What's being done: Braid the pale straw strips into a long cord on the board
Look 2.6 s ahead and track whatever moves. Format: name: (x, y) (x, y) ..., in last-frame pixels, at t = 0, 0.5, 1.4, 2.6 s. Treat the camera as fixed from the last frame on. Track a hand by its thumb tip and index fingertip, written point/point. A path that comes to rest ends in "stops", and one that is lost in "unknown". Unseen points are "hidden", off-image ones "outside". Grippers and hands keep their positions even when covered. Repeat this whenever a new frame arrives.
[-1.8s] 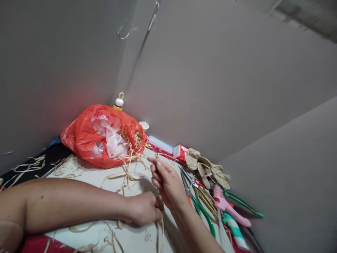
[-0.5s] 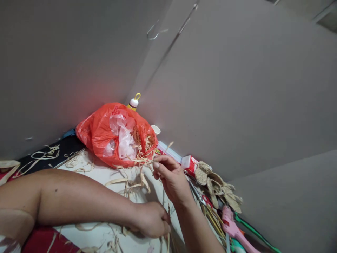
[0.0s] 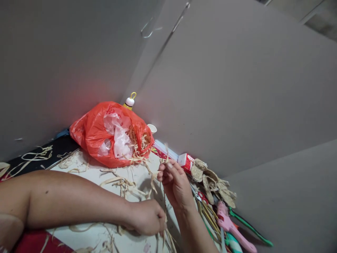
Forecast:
braided straw cord: (164, 197) (163, 191) (168, 198) (170, 201)
pale straw strip: (155, 176) (183, 203) (190, 235) outside
left hand: (162, 230)/(162, 236) (165, 228)/(162, 235) (174, 224)/(164, 230) (174, 226)/(162, 229)
right hand: (167, 164)/(166, 165) (182, 178)/(179, 178) (192, 226)/(186, 215) outside

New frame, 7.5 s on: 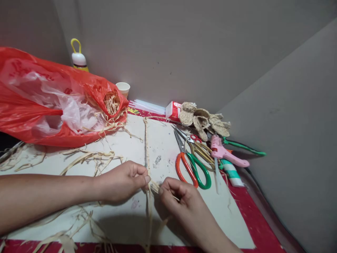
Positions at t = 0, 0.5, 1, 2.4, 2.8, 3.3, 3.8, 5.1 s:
left hand: (154, 180)/(146, 190) (153, 179)/(146, 189) (151, 177)/(145, 183) (154, 179)/(148, 184) (155, 179)/(146, 183) (153, 178)/(145, 182) (147, 181)/(140, 187) (146, 180)/(147, 190)
right hand: (162, 194)/(170, 204) (156, 182)/(163, 199) (155, 182)/(160, 200) (152, 183)/(158, 196) (152, 180)/(160, 194) (151, 181)/(155, 193) (148, 181)/(149, 194) (149, 191)/(149, 203)

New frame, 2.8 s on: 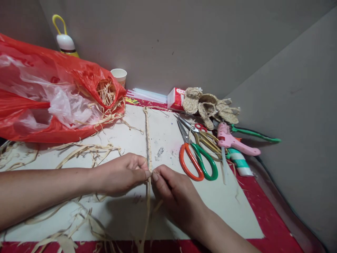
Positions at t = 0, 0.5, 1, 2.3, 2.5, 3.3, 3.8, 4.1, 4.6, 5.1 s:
left hand: (156, 174)/(146, 178) (154, 173)/(145, 177) (147, 176)/(140, 183) (147, 175)/(148, 186) (149, 175)/(147, 184) (158, 172)/(150, 179) (156, 168)/(152, 175) (157, 166)/(154, 172) (152, 171)/(157, 180) (143, 174)/(137, 183)
right hand: (153, 174)/(162, 189) (152, 175)/(156, 188) (149, 176)/(150, 190) (150, 186)/(150, 199) (152, 192)/(149, 196) (147, 176)/(142, 169) (146, 173)/(146, 188) (150, 168)/(151, 187) (150, 171)/(160, 193) (150, 172)/(161, 192)

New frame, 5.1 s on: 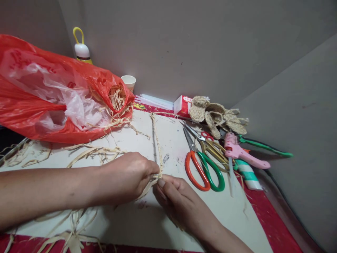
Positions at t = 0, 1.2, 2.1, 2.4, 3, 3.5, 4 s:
left hand: (151, 179)/(146, 188) (152, 199)/(160, 190) (161, 189)/(157, 194) (156, 189)/(156, 197) (154, 183)/(145, 193) (153, 183)/(146, 187) (160, 186)/(152, 196)
right hand: (158, 177)/(168, 199) (149, 180)/(152, 203) (155, 182)/(155, 202) (153, 185)/(159, 203) (154, 187)/(160, 205) (152, 188)/(159, 204) (155, 185)/(157, 203)

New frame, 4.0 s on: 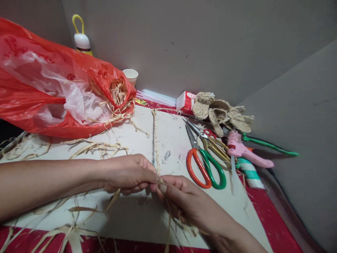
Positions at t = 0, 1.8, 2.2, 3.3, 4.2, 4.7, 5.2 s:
left hand: (161, 182)/(153, 192) (160, 189)/(151, 198) (163, 189)/(155, 196) (161, 188)/(150, 194) (152, 186)/(145, 196) unknown
right hand: (155, 182)/(157, 199) (150, 216)/(144, 222) (182, 197)/(167, 209) (217, 164)/(202, 157) (156, 180)/(164, 200) (151, 180)/(153, 212) (150, 183)/(154, 202)

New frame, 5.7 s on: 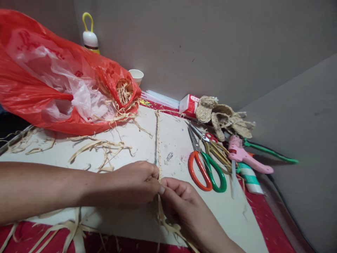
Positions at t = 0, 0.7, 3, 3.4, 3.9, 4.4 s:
left hand: (157, 186)/(153, 193) (159, 185)/(152, 194) (173, 194)/(160, 199) (173, 192)/(164, 203) (161, 188)/(151, 192) (158, 195)/(154, 210)
right hand: (157, 182)/(162, 202) (156, 188)/(159, 205) (205, 183)/(196, 188) (166, 186)/(161, 199) (163, 183)/(173, 207) (159, 184)/(161, 206)

